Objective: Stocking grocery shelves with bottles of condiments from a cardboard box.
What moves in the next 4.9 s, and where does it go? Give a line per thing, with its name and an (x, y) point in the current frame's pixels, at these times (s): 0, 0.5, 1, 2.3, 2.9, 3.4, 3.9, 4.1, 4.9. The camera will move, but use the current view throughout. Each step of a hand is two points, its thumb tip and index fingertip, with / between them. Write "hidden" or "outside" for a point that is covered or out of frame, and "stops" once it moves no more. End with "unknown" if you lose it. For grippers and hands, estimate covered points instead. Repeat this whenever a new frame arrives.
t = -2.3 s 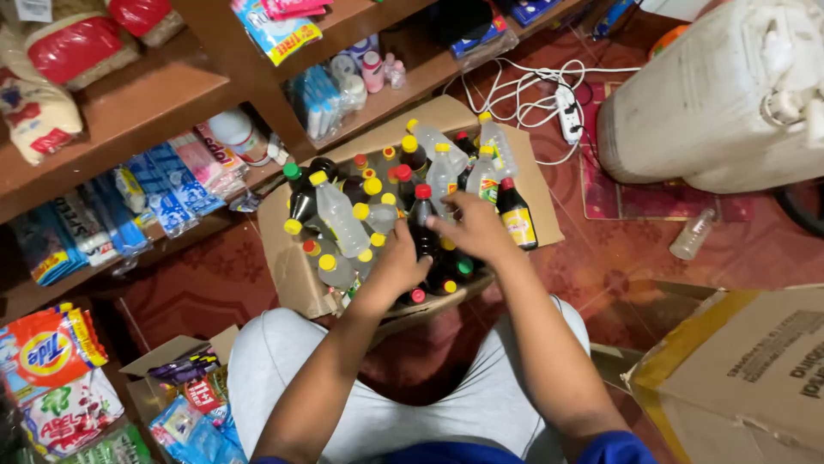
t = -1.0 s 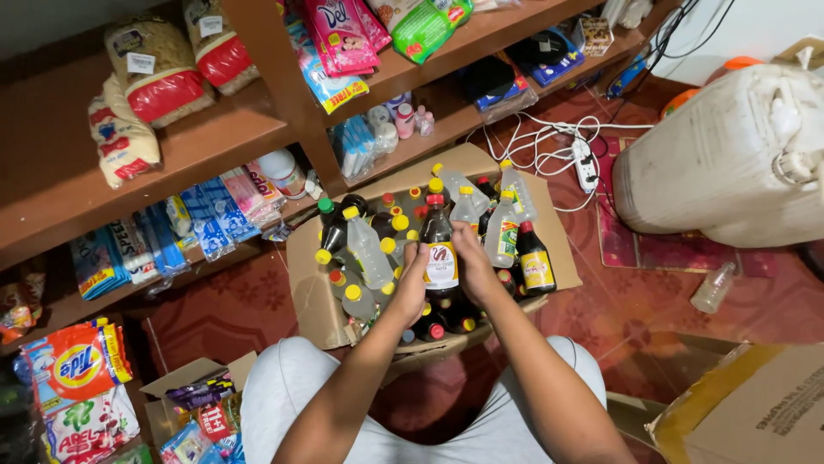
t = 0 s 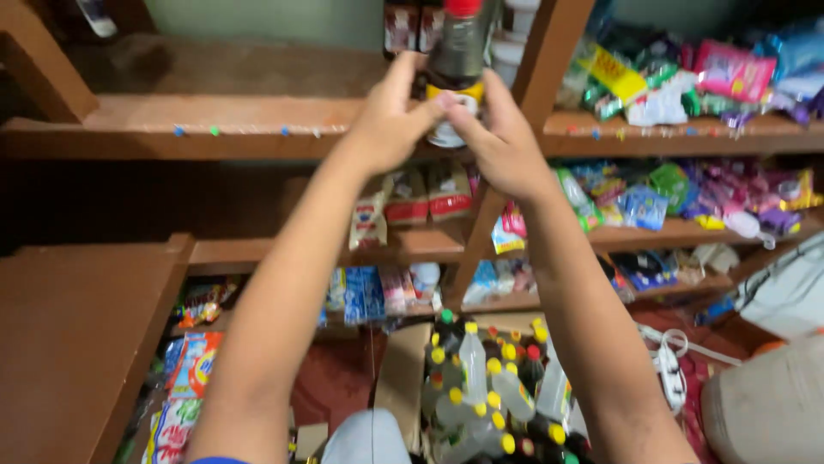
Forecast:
dark soy sauce bottle with red cap and swan label: (453, 77) (393, 69) (379, 59) hidden hidden hidden hidden hidden hidden
dark soy sauce bottle with yellow cap and red label: hidden hidden hidden hidden hidden hidden hidden (446, 345) (472, 360)
left hand: (451, 98)/(437, 62) (374, 92)/(374, 56) (388, 83)/(354, 55) (537, 396)/(535, 377) (526, 368)/(530, 353) (490, 339)/(484, 321) (462, 328)/(448, 326) (456, 321)/(442, 325) (465, 328)/(453, 342)
right hand: (452, 106)/(453, 78) (395, 112)/(399, 75) (379, 115)/(384, 78) (603, 372)/(602, 366) (558, 391)/(561, 378) (538, 382)/(543, 362) (506, 369)/(516, 339) (493, 374)/(498, 344) (470, 386)/(476, 342)

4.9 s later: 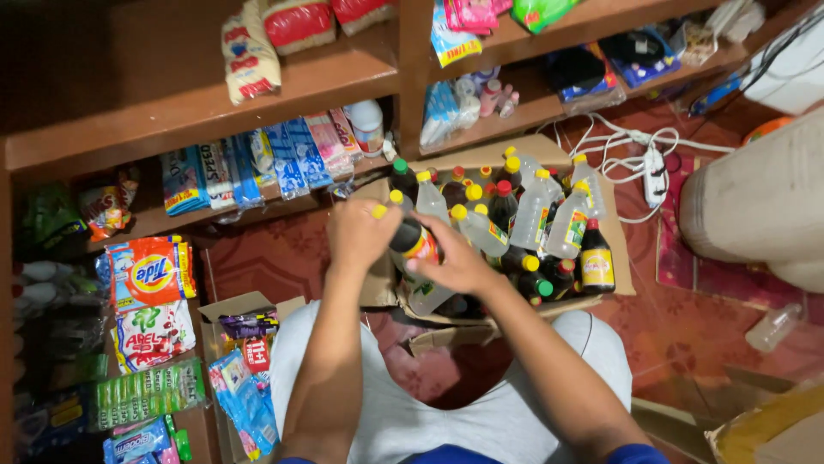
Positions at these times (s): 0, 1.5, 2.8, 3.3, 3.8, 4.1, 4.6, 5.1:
dark soy sauce bottle with yellow cap and red label: (408, 237) outside outside outside outside outside outside outside
left hand: (394, 204)/(384, 221) outside outside outside outside outside outside outside
right hand: (410, 265)/(412, 215) outside outside outside outside outside outside outside

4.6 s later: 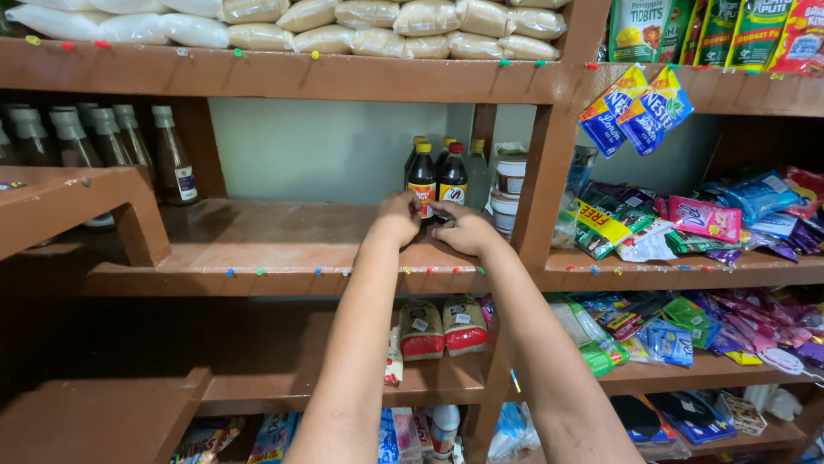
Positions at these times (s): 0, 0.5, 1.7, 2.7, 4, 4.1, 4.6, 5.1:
brown fish sauce bottle with yellow cap: hidden hidden hidden outside outside outside outside (585, 460)
left hand: (417, 216)/(416, 207) (415, 220)/(414, 210) (394, 187)/(388, 185) outside outside outside outside outside/(481, 450)
right hand: (434, 234)/(431, 203) (432, 234)/(431, 205) outside outside outside outside outside (610, 462)/(610, 454)

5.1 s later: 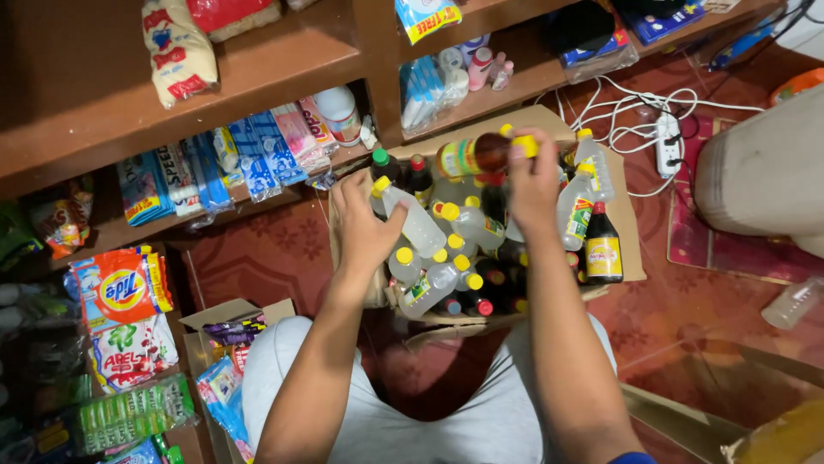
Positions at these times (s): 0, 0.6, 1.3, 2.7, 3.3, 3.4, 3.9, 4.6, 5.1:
brown fish sauce bottle with yellow cap: (479, 155) (489, 217) (322, 181) (399, 199) (354, 176) (330, 162) outside outside outside
brown fish sauce bottle with green cap: (385, 169) (385, 169) (399, 171) (437, 199) (393, 177) (377, 160) outside outside outside
left hand: (402, 202)/(362, 172) (472, 240)/(485, 218) (329, 171)/(329, 158) (416, 223)/(411, 193) (393, 214)/(384, 176) (376, 199)/(352, 146) outside outside outside
right hand: (509, 147)/(512, 136) (542, 159)/(509, 152) (386, 169)/(403, 155) (454, 137)/(433, 140) (376, 201)/(406, 116) (363, 181)/(392, 92) outside outside outside

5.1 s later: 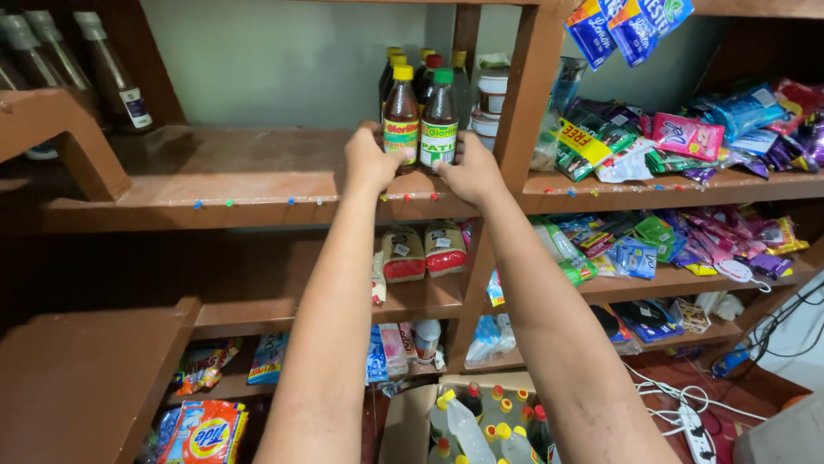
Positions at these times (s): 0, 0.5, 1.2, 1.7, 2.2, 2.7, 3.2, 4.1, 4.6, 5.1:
brown fish sauce bottle with green cap: (439, 124) (438, 120) (437, 119) (441, 117) (442, 115) (405, 118) stops
clear vinegar bottle with yellow cap: (466, 429) (466, 429) (466, 429) (466, 429) (466, 429) (466, 429) (479, 426) (496, 413) (504, 404) (498, 423)
clear vinegar bottle with yellow cap: hidden hidden hidden hidden hidden hidden (531, 436) (535, 441) (556, 417) (529, 436)
left hand: (411, 152)/(386, 132) (415, 149)/(383, 131) (408, 152)/(387, 132) (411, 149)/(388, 141) (405, 135)/(369, 116) (510, 370)/(501, 344) (467, 405)/(449, 381) (507, 420)/(486, 390) (515, 410)/(502, 376) (514, 423)/(498, 390)
right hand: (437, 166)/(454, 135) (433, 163)/(447, 134) (436, 157)/(452, 145) (436, 161)/(455, 142) (439, 154)/(452, 134) (547, 382)/(546, 364) (534, 436)/(527, 405) (528, 452)/(524, 411) (552, 414)/(569, 390) (531, 403)/(521, 401)

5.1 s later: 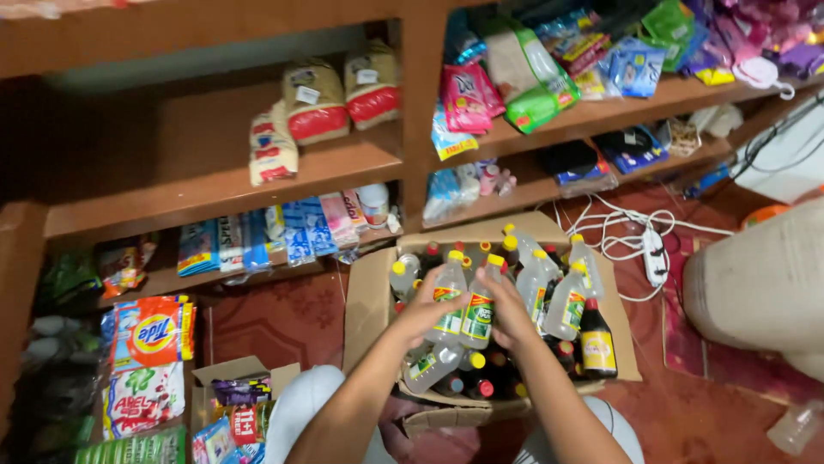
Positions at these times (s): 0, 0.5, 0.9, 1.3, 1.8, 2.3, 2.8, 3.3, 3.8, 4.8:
clear vinegar bottle with yellow cap: (447, 299) (308, 172) outside outside outside outside outside outside outside outside
clear vinegar bottle with yellow cap: (480, 304) (406, 168) outside outside outside outside outside outside outside outside
left hand: (464, 296)/(451, 262) (364, 185)/(295, 122) outside outside outside outside outside outside outside outside
right hand: (483, 274)/(475, 270) (405, 188)/(438, 119) outside outside outside outside outside (168, 2)/outside (146, 16)/outside (174, 12)/(193, 9)

